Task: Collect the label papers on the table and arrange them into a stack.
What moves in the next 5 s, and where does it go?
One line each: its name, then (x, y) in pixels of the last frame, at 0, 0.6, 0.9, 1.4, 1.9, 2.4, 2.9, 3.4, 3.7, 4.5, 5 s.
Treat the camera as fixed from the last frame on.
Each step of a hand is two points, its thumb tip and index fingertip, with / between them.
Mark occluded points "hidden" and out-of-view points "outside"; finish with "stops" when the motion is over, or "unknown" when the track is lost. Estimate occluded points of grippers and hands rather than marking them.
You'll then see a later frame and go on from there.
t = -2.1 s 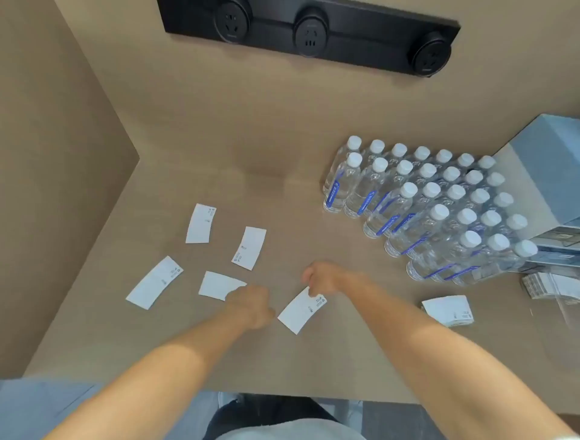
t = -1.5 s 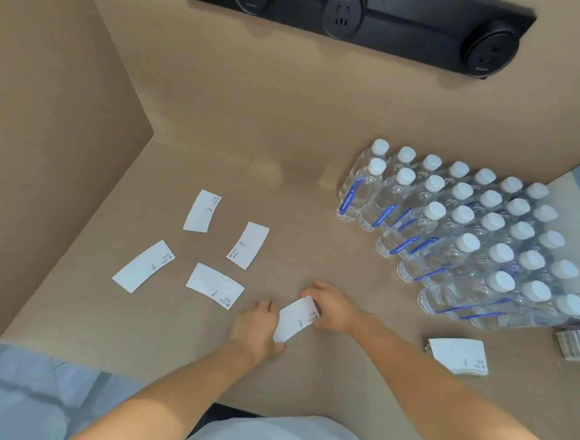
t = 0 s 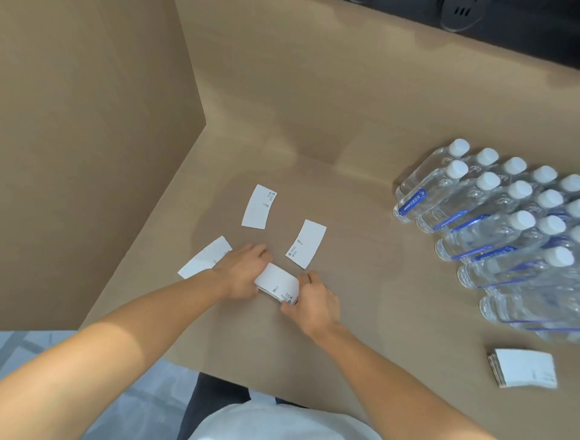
white label paper: (277, 283) (285, 287) (311, 299) (346, 311) (345, 313) (345, 313) (345, 313) (345, 313) (345, 313) (345, 313) hidden
white label paper: (306, 243) (306, 243) (306, 243) (306, 243) (306, 243) (307, 241) (307, 243) (306, 245) (302, 247) (350, 301) (353, 310)
left hand: (254, 282)/(263, 263) (263, 287)/(273, 274) (293, 301)/(300, 288) (327, 314)/(333, 301) (317, 290)/(310, 269) (278, 242)/(284, 233) (290, 222)/(323, 222) (302, 224)/(323, 229) (289, 234)/(303, 226) (329, 313)/(328, 291) (331, 314)/(334, 294)
right hand: (287, 300)/(301, 286) (304, 305)/(305, 288) (332, 313)/(330, 297) (369, 327)/(365, 313) (363, 291)/(366, 277) (304, 253)/(322, 245) (286, 249)/(322, 248) (285, 252)/(314, 250) (295, 262)/(313, 255) (362, 323)/(364, 291) (368, 328)/(367, 305)

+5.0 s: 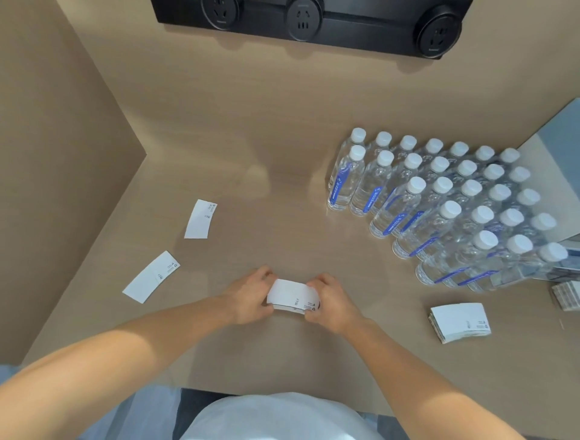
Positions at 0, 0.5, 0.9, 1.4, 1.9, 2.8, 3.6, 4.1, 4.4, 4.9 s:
white label paper: (293, 295) (293, 298) (293, 300) (292, 300) (293, 300) hidden (290, 310) stops
white label paper: (151, 277) (151, 277) (151, 277) (151, 277) (151, 277) (151, 277) (147, 286) (191, 283) (249, 281) (297, 288)
left hand: (272, 302)/(275, 284) (272, 301)/(277, 282) (270, 304)/(279, 289) (267, 302)/(277, 293) (267, 306)/(275, 295) (128, 315)/(124, 301) (140, 302)/(127, 289) (179, 301)/(172, 282) (233, 297)/(230, 276) (281, 300)/(282, 278)
right hand: (308, 309)/(307, 288) (310, 308)/(309, 290) (320, 310)/(311, 294) (321, 309)/(312, 296) (320, 311)/(312, 293) (179, 285)/(177, 272) (172, 276)/(161, 267) (215, 282)/(211, 268) (279, 281)/(269, 269) (321, 303)/(319, 284)

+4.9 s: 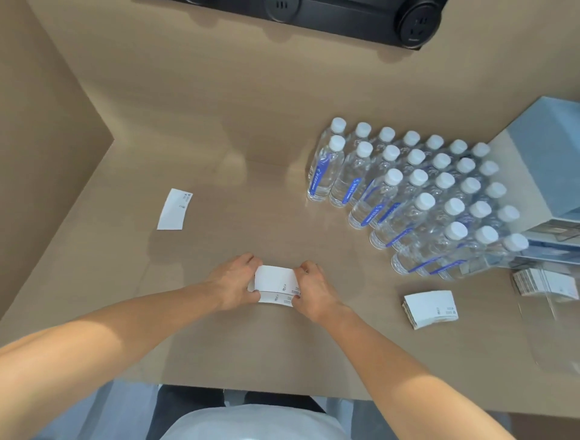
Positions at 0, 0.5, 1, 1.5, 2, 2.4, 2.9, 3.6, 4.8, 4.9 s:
white label paper: (275, 279) (271, 288) (272, 288) (273, 290) (272, 292) (272, 292) (272, 292) (272, 292) hidden hidden
white label paper: (174, 210) (174, 210) (174, 210) (174, 210) (174, 210) (174, 210) (174, 210) (181, 245) (272, 289) (272, 289)
left hand: (259, 292)/(260, 269) (252, 299)/(254, 278) (251, 296)/(256, 286) (253, 293)/(260, 285) (218, 278)/(214, 261) (174, 242)/(162, 229) (181, 228)/(159, 219) (173, 257)/(163, 244) (257, 294)/(260, 277) (258, 295)/(260, 280)
right hand: (300, 293)/(297, 275) (298, 298)/(294, 284) (305, 298)/(294, 284) (297, 300)/(297, 289) (266, 274)/(278, 263) (205, 230)/(209, 226) (192, 203)/(175, 188) (196, 248)/(196, 233) (285, 304)/(292, 284) (288, 304)/(292, 284)

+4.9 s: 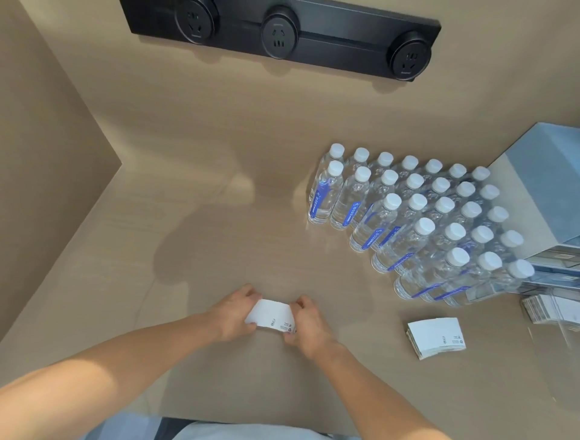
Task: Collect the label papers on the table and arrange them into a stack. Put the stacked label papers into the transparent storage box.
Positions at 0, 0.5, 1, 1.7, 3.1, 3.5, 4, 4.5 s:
white label paper: (271, 315) (272, 315) (272, 315) (272, 315) (327, 407) (430, 369) (456, 331) (442, 329)
left hand: (256, 321)/(259, 305) (243, 287)/(240, 299) (247, 291)/(250, 304) (253, 323)/(256, 303) (294, 417)/(299, 392) (405, 378)/(405, 353) (441, 347)/(434, 319) (431, 347)/(417, 324)
right hand: (287, 330)/(291, 309) (305, 294)/(309, 304) (299, 306)/(293, 310) (299, 326)/(291, 307) (361, 435)/(352, 411) (466, 395)/(455, 373) (489, 348)/(474, 333) (472, 340)/(456, 325)

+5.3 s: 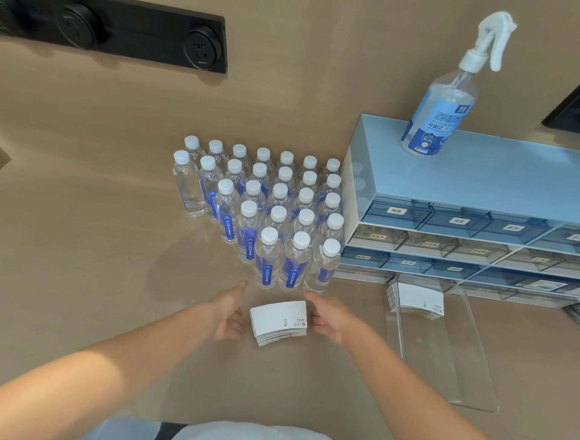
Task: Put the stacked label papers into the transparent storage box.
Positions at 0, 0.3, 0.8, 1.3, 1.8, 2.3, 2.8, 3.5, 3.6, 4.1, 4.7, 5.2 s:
stack of white label papers: (279, 322) (275, 324) (277, 323) (278, 324) (278, 337) (267, 365) (313, 405) (453, 345) (453, 341) (426, 324) (418, 337) (418, 340)
left hand: (247, 282)/(244, 313) (257, 288)/(264, 309) (277, 326)/(261, 302) (262, 342)/(261, 314) (259, 344)/(264, 324) (245, 369)/(254, 350) (284, 407)/(300, 386) (434, 348)/(441, 325) (440, 346)/(442, 323) (422, 332)/(418, 308) (408, 343)/(405, 323) (404, 335)/(404, 325)
right hand: (302, 292)/(306, 298) (286, 299)/(284, 310) (283, 327)/(289, 302) (296, 341)/(289, 312) (297, 348)/(294, 329) (279, 390)/(281, 366) outside/(333, 419) (483, 372)/(480, 345) (484, 365)/(480, 339) (454, 339)/(447, 315) (450, 355)/(442, 334) (452, 346)/(440, 324)

